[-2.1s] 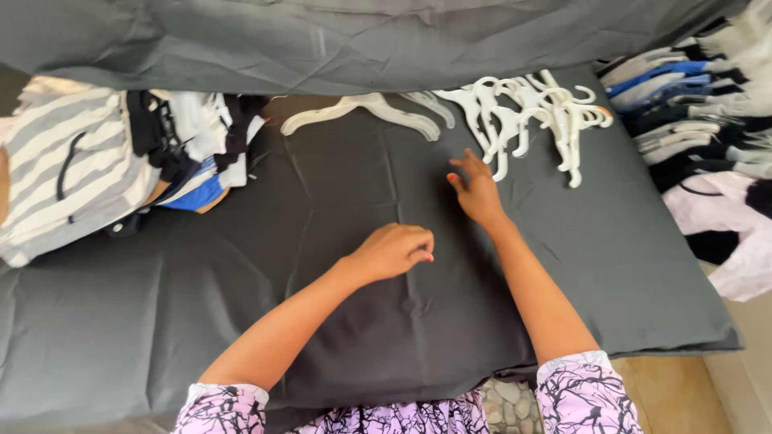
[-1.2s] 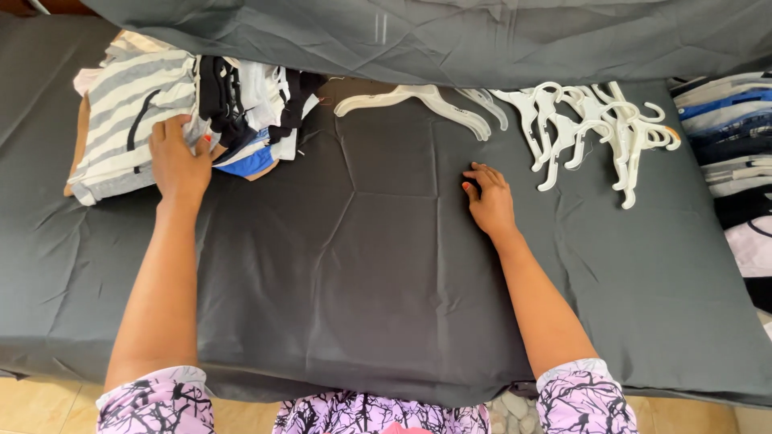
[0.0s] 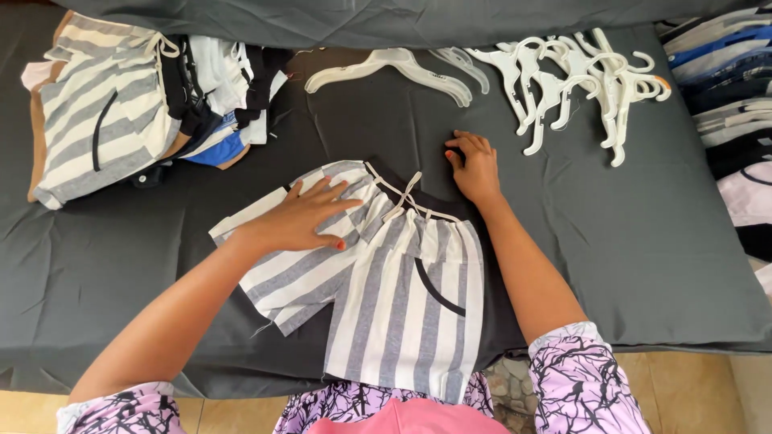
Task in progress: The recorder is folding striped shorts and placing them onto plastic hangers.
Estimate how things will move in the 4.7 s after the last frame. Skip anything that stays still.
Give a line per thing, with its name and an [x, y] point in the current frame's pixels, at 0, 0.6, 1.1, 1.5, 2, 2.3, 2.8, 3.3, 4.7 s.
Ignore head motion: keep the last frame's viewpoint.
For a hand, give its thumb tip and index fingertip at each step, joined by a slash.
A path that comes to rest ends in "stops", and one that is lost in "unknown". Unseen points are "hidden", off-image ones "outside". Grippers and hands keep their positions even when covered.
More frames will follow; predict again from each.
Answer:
grey and white striped shorts: [380, 259] [379, 253] [373, 255] [387, 210] [378, 212] [378, 210] [379, 209] [377, 211] [399, 198]
left hand: [344, 248]/[355, 203] [351, 248]/[356, 208] [344, 242]/[351, 201] [358, 206]/[349, 173] [382, 209]/[386, 171] [356, 213]/[357, 178] [350, 269]/[359, 234] [365, 228]/[359, 183] [333, 188]/[341, 176]
right hand: [447, 152]/[448, 147] [448, 153]/[447, 147] [416, 291]/[423, 245] [452, 182]/[446, 159] [407, 200]/[404, 167] [442, 187]/[446, 158] [421, 271]/[417, 232] [410, 219]/[425, 180] [517, 146]/[520, 138]

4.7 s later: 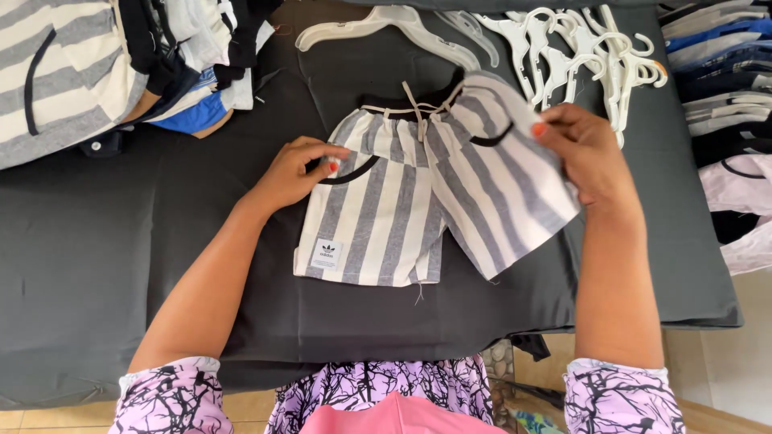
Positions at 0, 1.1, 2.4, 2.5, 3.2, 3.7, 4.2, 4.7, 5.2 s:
grey and white striped shorts: [428, 187] [384, 196] [381, 190] [381, 191] [374, 204] [450, 151] [400, 192] [387, 198] [393, 183]
left hand: [336, 168]/[345, 155] [345, 187]/[350, 151] [364, 209]/[356, 156] [364, 209]/[356, 157] [452, 138]/[423, 158] [391, 129]/[403, 85] [399, 163]/[389, 125] [391, 211]/[374, 148] [390, 244]/[388, 193]
right hand: [540, 131]/[542, 122] [373, 163]/[370, 130] [383, 160]/[387, 126] [390, 170]/[396, 136] [426, 219]/[434, 191] [440, 264]/[427, 234] [414, 131]/[421, 106] [393, 181]/[393, 146] [399, 214]/[405, 175]

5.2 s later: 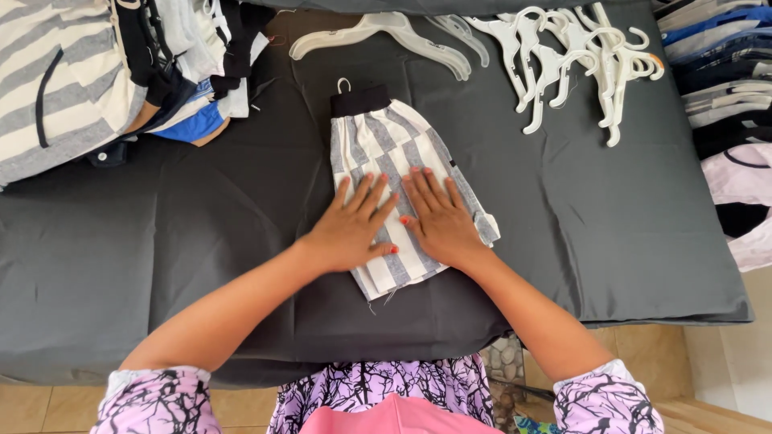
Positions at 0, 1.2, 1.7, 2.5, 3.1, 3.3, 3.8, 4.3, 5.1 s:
grey and white striped shorts: [398, 187] [400, 196] [399, 181] [389, 194] [399, 197] [397, 195] [393, 192] [390, 195] [384, 203]
left hand: [396, 248]/[393, 197] [388, 199]/[379, 160] [414, 194]/[406, 169] [312, 177]/[309, 138] [395, 207]/[388, 146] [389, 199]/[387, 154] [377, 230]/[368, 188] [354, 246]/[356, 208] [333, 129]/[334, 98]
right hand: [404, 217]/[410, 178] [431, 210]/[437, 172] [442, 215]/[439, 193] [439, 179]/[439, 146] [405, 184]/[412, 138] [404, 182]/[402, 147] [426, 188]/[441, 155] [447, 206]/[455, 169] [421, 171]/[423, 138]

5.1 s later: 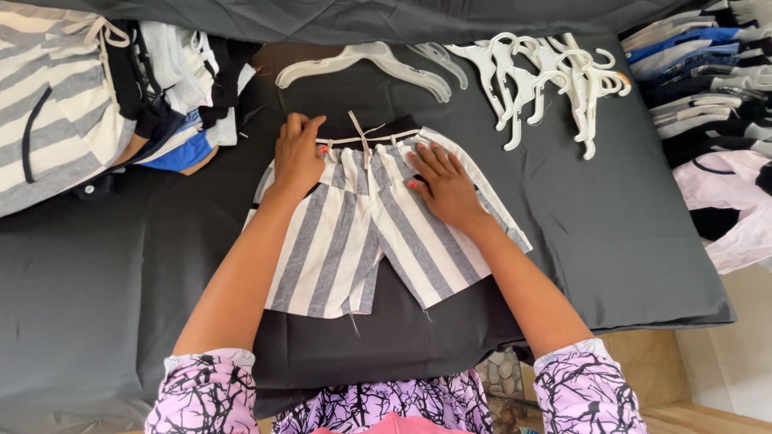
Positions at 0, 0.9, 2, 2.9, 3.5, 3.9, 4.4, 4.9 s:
grey and white striped shorts: [374, 217] [377, 216] [377, 216] [375, 217] [377, 215] [376, 213] [386, 211] [401, 220]
translucent plastic hanger: [367, 52] [362, 49] [374, 64] [398, 68] [418, 61] [474, 47] [630, 20] [493, 94]
left hand: [322, 149]/[322, 120] [325, 149]/[322, 141] [322, 151]/[322, 142] [323, 153]/[325, 145] [330, 152]/[331, 141] [334, 147]/[342, 138] [353, 162]/[368, 158] [380, 192]/[390, 180]
right hand: [408, 185]/[409, 154] [432, 92]/[439, 72] [451, 98]/[451, 89] [430, 109]/[434, 87] [456, 115]/[452, 89] [486, 73]/[491, 69] [597, 57]/[607, 38] [484, 115]/[490, 97]

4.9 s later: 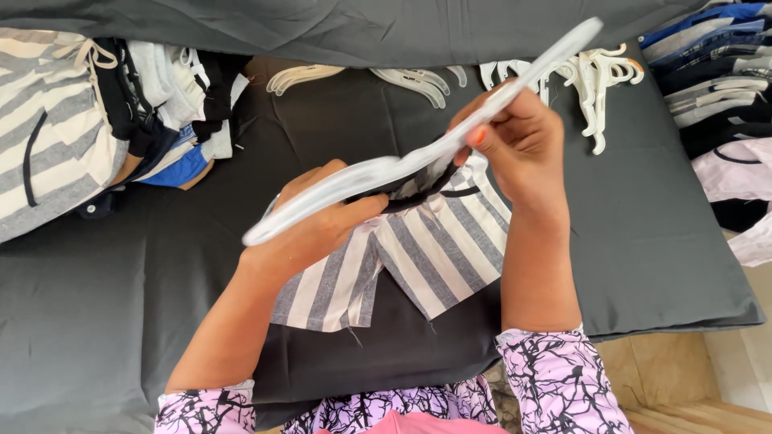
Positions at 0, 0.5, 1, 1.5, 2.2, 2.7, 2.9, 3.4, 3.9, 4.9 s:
grey and white striped shorts: [392, 241] [379, 248] [375, 238] [372, 229] [369, 238] [372, 226] [368, 216] [386, 196] [384, 204] [356, 146]
translucent plastic hanger: [464, 130] [449, 123] [483, 111] [466, 121] [407, 133] [388, 110] [367, 94] [418, 61] [397, 85] [350, 10]
left hand: [369, 214]/[379, 201] [343, 178]/[369, 191] [322, 177]/[302, 177] [301, 161]/[284, 167] [326, 183]/[316, 170] [314, 168]/[298, 121] [296, 151]/[281, 110] [273, 149]/[272, 146] [309, 156]/[297, 160] [266, 116]/[261, 130]
right hand: [472, 133]/[479, 113] [445, 132]/[450, 126] [479, 124]/[479, 115] [467, 133]/[470, 129] [412, 144]/[421, 137] [445, 113]/[447, 70] [450, 128]/[449, 116] [489, 111]/[501, 117] [477, 125]/[490, 119] [497, 99]/[500, 89]

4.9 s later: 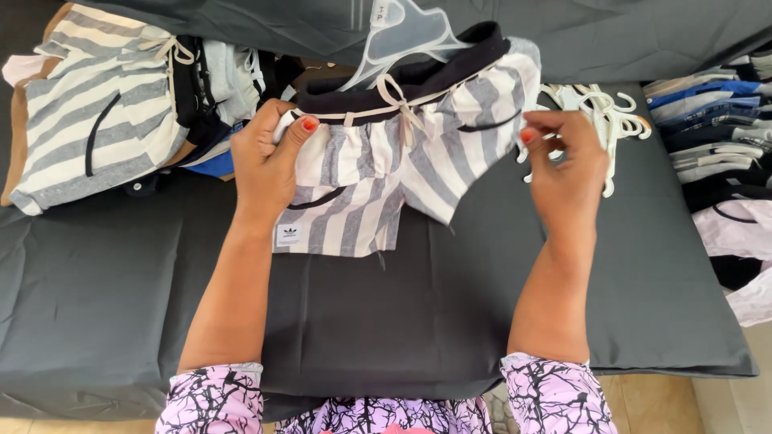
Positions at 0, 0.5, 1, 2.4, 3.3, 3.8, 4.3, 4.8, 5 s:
grey and white striped shorts: [392, 151] [416, 152] [494, 170] outside outside outside outside stops
translucent plastic hanger: [405, 34] [464, 60] [671, 129] outside outside outside outside stops
left hand: [318, 115]/[310, 127] [387, 161]/[381, 154] [426, 200]/[421, 172] [540, 270]/[564, 270] [537, 272]/[562, 270] [534, 271]/[559, 269] [531, 271]/[556, 271] stops
right hand: [522, 125]/[526, 116] [421, 178]/[440, 120] [476, 162]/[485, 142] outside outside outside [687, 214]/[740, 215] [594, 167]/[596, 162] [609, 176]/[604, 170]

